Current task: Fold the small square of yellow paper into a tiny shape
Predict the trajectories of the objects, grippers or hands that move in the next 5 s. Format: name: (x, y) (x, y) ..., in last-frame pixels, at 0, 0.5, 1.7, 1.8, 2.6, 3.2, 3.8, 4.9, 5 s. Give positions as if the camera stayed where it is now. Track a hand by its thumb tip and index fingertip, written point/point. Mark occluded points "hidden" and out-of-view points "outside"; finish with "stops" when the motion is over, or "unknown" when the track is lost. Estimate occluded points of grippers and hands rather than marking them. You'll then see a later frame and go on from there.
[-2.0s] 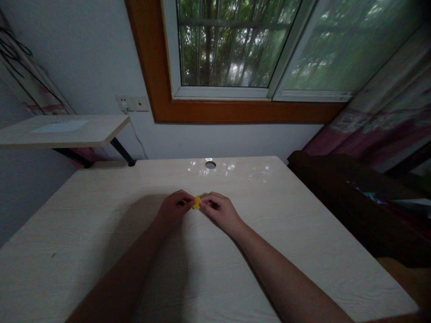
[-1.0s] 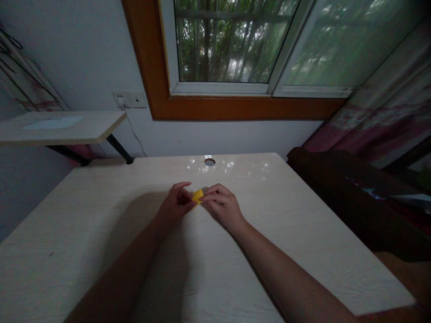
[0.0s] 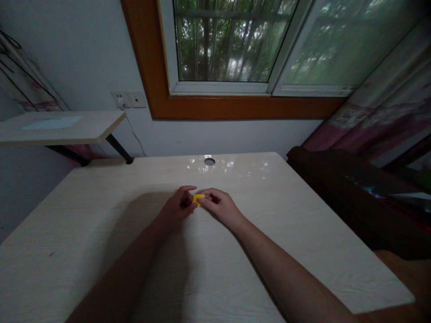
left hand: (197, 205)/(197, 189) (193, 199)/(191, 186) (196, 203)/(197, 190) (196, 203)/(197, 191) (196, 203)/(198, 193) (196, 204)/(197, 194) (191, 198)/(193, 195) (192, 197)/(195, 202) (193, 198)/(195, 202)
right hand: (201, 200)/(199, 197) (204, 197)/(203, 203) (205, 195)/(201, 203) (205, 196)/(201, 204) (205, 198)/(201, 205) (205, 197)/(202, 204) (206, 196)/(203, 203) (204, 203)/(199, 201) (203, 204)/(198, 202)

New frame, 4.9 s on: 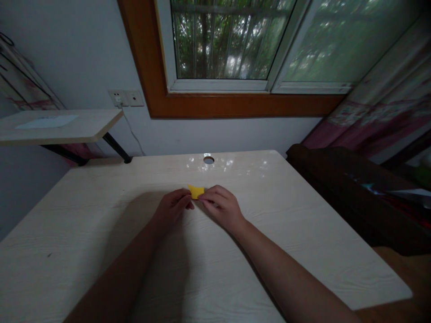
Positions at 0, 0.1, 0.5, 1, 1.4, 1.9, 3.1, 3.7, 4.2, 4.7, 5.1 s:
left hand: (191, 196)/(194, 201) (192, 197)/(194, 201) (190, 196)/(190, 199) (189, 201)/(188, 205) (195, 203)/(194, 203) (194, 202)/(193, 204) (194, 200)/(192, 190) stops

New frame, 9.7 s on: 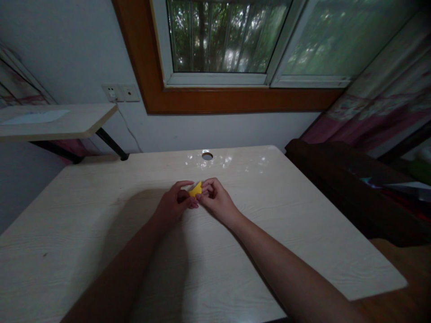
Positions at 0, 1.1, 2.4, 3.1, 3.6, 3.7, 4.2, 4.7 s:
left hand: (196, 198)/(193, 184) (197, 200)/(194, 185) (195, 197)/(192, 195) (191, 191)/(191, 190) (191, 191)/(192, 192) (191, 191)/(192, 193) (193, 196)/(190, 194) (191, 194)/(191, 197)
right hand: (198, 196)/(203, 187) (199, 195)/(203, 187) (200, 193)/(203, 179) (200, 192)/(202, 180) (199, 193)/(201, 182) (199, 193)/(200, 182) (196, 196)/(198, 184) (200, 193)/(203, 182)

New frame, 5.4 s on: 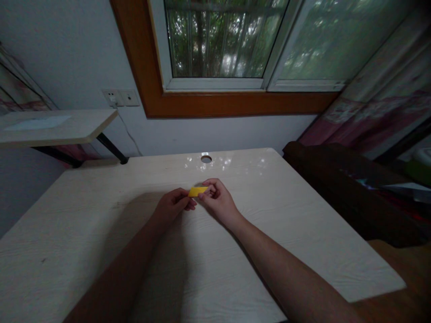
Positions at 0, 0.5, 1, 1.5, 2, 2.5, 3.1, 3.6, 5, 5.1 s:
left hand: (191, 198)/(193, 198) (194, 200)/(192, 205) stops
right hand: (200, 195)/(203, 185) (199, 196)/(203, 182) (200, 196)/(202, 183) (198, 197)/(202, 182) (203, 191)/(208, 177) (198, 197)/(201, 181) stops

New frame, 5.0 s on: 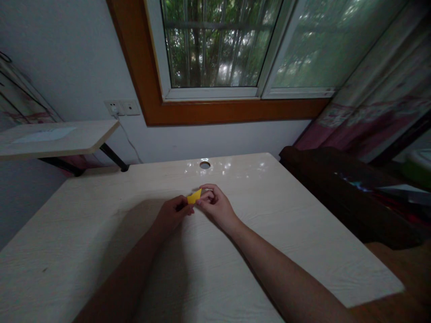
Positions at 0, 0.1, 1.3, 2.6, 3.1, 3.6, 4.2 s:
left hand: (193, 206)/(190, 210) (193, 206)/(190, 211) (193, 206)/(188, 212) (189, 205)/(196, 203) (190, 206)/(196, 199) (185, 201)/(190, 197) (185, 198)/(182, 195)
right hand: (198, 201)/(201, 188) (198, 203)/(200, 189) (200, 198)/(204, 184) (199, 203)/(203, 192) (199, 198)/(203, 197) (196, 205)/(194, 201) (196, 204)/(192, 202)

